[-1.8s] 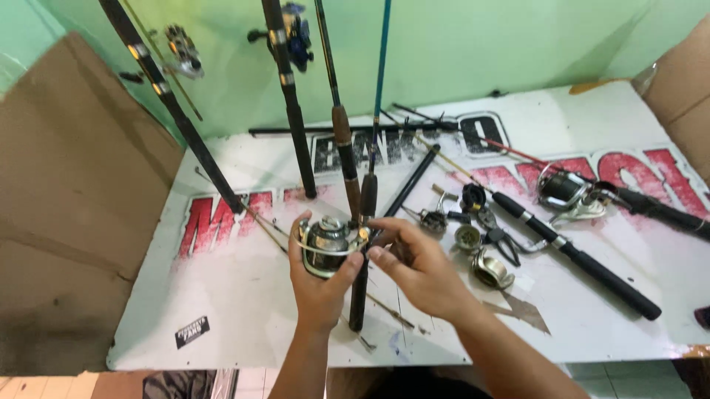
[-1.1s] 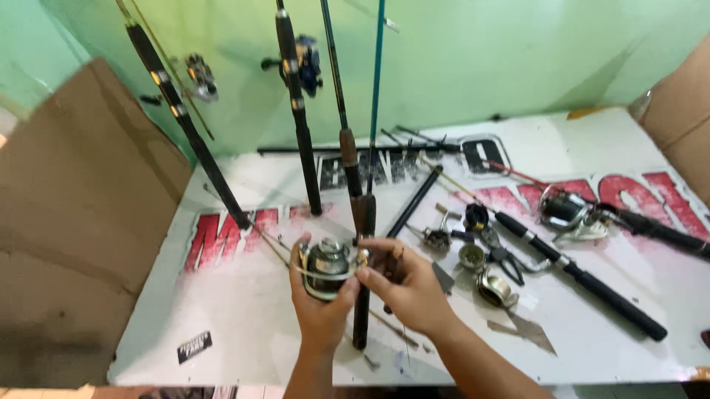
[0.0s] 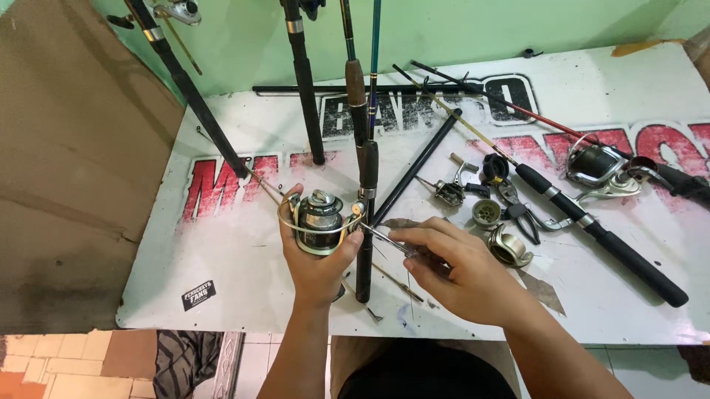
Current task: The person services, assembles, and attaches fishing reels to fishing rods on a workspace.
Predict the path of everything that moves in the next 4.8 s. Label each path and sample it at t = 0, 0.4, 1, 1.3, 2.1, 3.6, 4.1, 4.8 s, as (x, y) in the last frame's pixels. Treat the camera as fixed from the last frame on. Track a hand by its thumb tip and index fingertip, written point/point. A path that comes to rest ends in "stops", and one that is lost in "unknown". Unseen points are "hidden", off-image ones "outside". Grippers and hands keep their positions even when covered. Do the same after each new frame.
small metal screwdriver: (408, 249) (412, 251) (410, 249) (408, 249) (402, 242) (392, 226) (401, 220) (406, 226)
right hand: (406, 263)/(391, 236) (408, 261)/(400, 242) (406, 250)/(406, 246) (400, 258)/(408, 246) (396, 250)/(407, 241) (369, 229)/(368, 230) (373, 221)/(374, 229) (379, 223)/(377, 228)

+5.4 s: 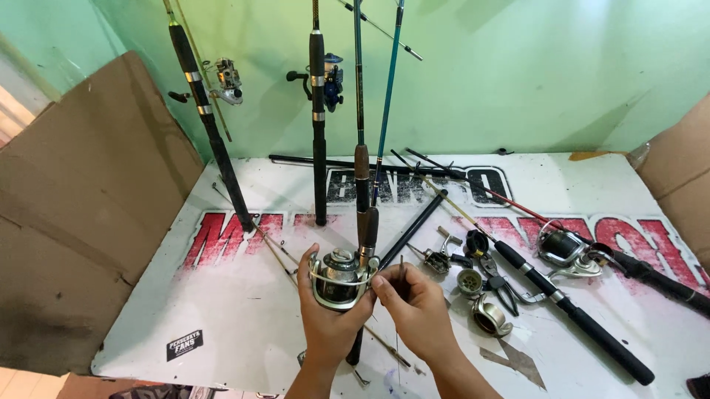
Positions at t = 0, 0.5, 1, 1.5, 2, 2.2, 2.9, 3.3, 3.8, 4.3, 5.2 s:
teal fishing rod with silver spinning reel: (371, 233) (372, 232) (370, 232) (371, 231) (374, 238) (372, 240) (385, 244) (389, 245) (387, 246) (382, 241) (380, 235)
small metal screwdriver: (404, 287) (404, 289) (405, 288) (402, 289) (398, 294) (395, 298) (411, 297) (410, 299) (411, 300) (406, 305) (400, 298)
left hand: (370, 290)/(320, 246) (370, 291)/(319, 245) (369, 291)/(318, 246) (369, 292)/(319, 245) (366, 299)/(315, 253) (367, 300)/(316, 253) (370, 309)/(325, 256) (374, 309)/(329, 255) (367, 309)/(324, 256) (364, 304)/(320, 253) (365, 294)/(323, 246)
right hand: (380, 281)/(378, 286) (380, 283)/(379, 287) (378, 284)/(377, 283) (378, 283)/(376, 287) (380, 289)/(376, 293) (380, 295)/(374, 295) (391, 297)/(385, 274) (386, 300)/(377, 279) (384, 302)/(378, 279) (379, 307)/(378, 300) (376, 288)/(378, 280)

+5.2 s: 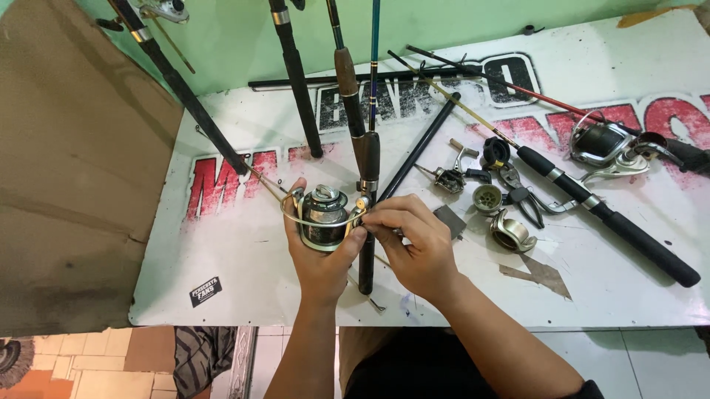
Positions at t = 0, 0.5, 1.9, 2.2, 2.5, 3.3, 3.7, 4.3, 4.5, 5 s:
right hand: (369, 224)/(369, 216) (370, 226)/(372, 218) (371, 221)/(378, 222) (377, 225)/(382, 227) (373, 221)/(381, 222) (377, 230)/(385, 224) (375, 229)/(383, 225) (375, 230)/(385, 225) (377, 228)/(385, 226) (382, 228)/(390, 230)

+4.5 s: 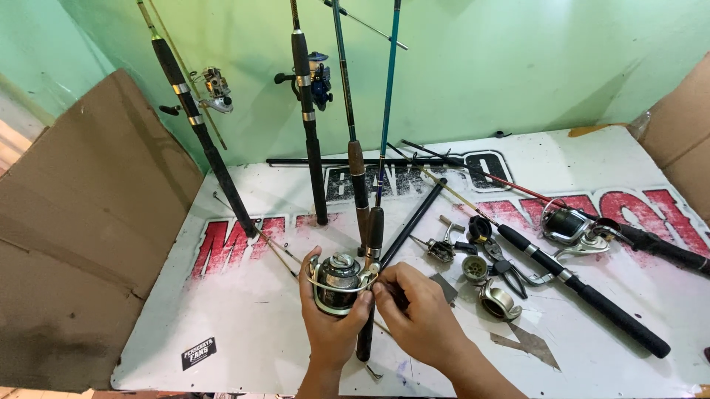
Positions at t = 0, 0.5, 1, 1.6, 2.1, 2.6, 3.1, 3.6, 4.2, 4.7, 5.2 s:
small metal screwdriver: (397, 295) (400, 293) (402, 298) (402, 296) (403, 290) (400, 301) (407, 310) (405, 308) (388, 294) stops
left hand: (366, 295)/(320, 249) (368, 295)/(324, 247) (367, 293)/(322, 248) (368, 296)/(320, 251) (360, 295)/(312, 253) (355, 297)/(309, 255) stops
right hand: (377, 288)/(384, 287) (381, 288)/(388, 290) (379, 294)/(384, 285) (378, 292)/(381, 304) (407, 304)/(394, 279) (404, 317)/(392, 286) (406, 321)/(399, 300) (405, 319)/(394, 301) (421, 318)/(393, 289) (410, 310)/(394, 289) (409, 320)/(396, 295)

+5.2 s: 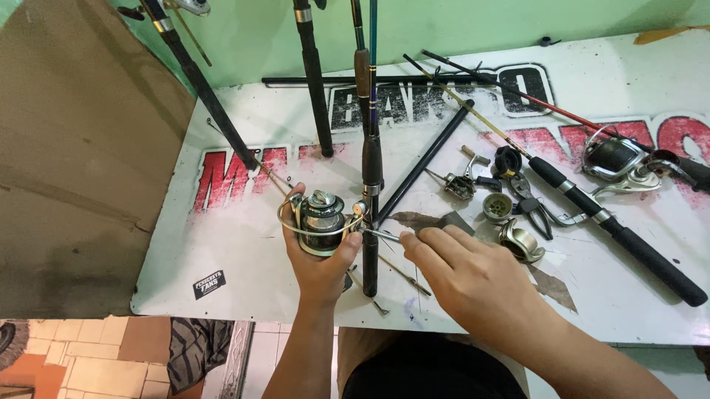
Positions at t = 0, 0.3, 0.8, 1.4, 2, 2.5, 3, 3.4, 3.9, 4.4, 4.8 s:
teal fishing rod with silver spinning reel: (372, 167) (371, 166) (373, 168) (375, 166) (378, 170) (376, 168) (376, 169) (378, 169) (376, 168) (370, 162) (400, 169)
small metal screwdriver: (397, 238) (402, 240) (405, 242) (401, 240) (407, 248) (408, 246) (404, 244) (403, 243) (406, 246) (431, 223) (409, 216)
left hand: (356, 236)/(303, 188) (357, 236)/(302, 189) (361, 236)/(308, 188) (363, 235)/(309, 186) (363, 237)/(313, 187) (361, 237)/(313, 189) (361, 235)/(312, 188) (363, 234)/(312, 187) (364, 235)/(314, 186) (343, 231)/(311, 187) (346, 235)/(345, 205)
right hand: (419, 267)/(406, 240) (429, 264)/(415, 240) (410, 262)/(418, 245) (409, 270)/(410, 244) (415, 269)/(416, 248) (411, 267)/(420, 249) (411, 267)/(412, 245) (407, 264)/(414, 244) (410, 257)/(412, 248) (413, 238)/(410, 202) (386, 233)/(386, 206)

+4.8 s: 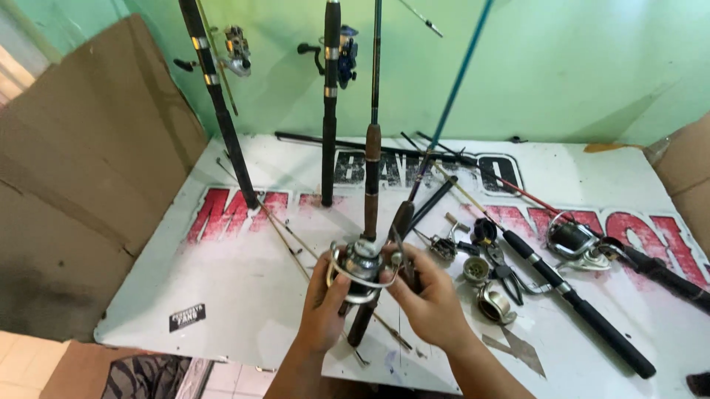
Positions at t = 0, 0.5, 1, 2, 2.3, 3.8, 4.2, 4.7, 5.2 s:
teal fishing rod with silver spinning reel: (401, 223) (422, 224) (401, 222) (450, 216) (452, 220) (456, 98) (428, 79) (406, 92) (407, 105)
small metal screwdriver: (406, 264) (416, 262) (413, 248) (384, 236) (383, 237) (462, 162) (429, 135) (410, 139) (411, 151)
left hand: (344, 277)/(344, 250) (355, 271)/(348, 241) (325, 263)/(340, 241) (352, 277)/(354, 247) (351, 278)/(350, 245) (342, 273)/(353, 263) (344, 284)/(349, 274) (339, 283)/(344, 274) (344, 286)/(350, 277)
right hand: (385, 277)/(386, 253) (394, 268)/(396, 236) (395, 238)/(398, 221) (373, 265)/(370, 249) (370, 266)/(370, 251) (429, 167)/(445, 156) (404, 139)/(419, 133) (388, 144)/(404, 138) (391, 155)/(404, 148)

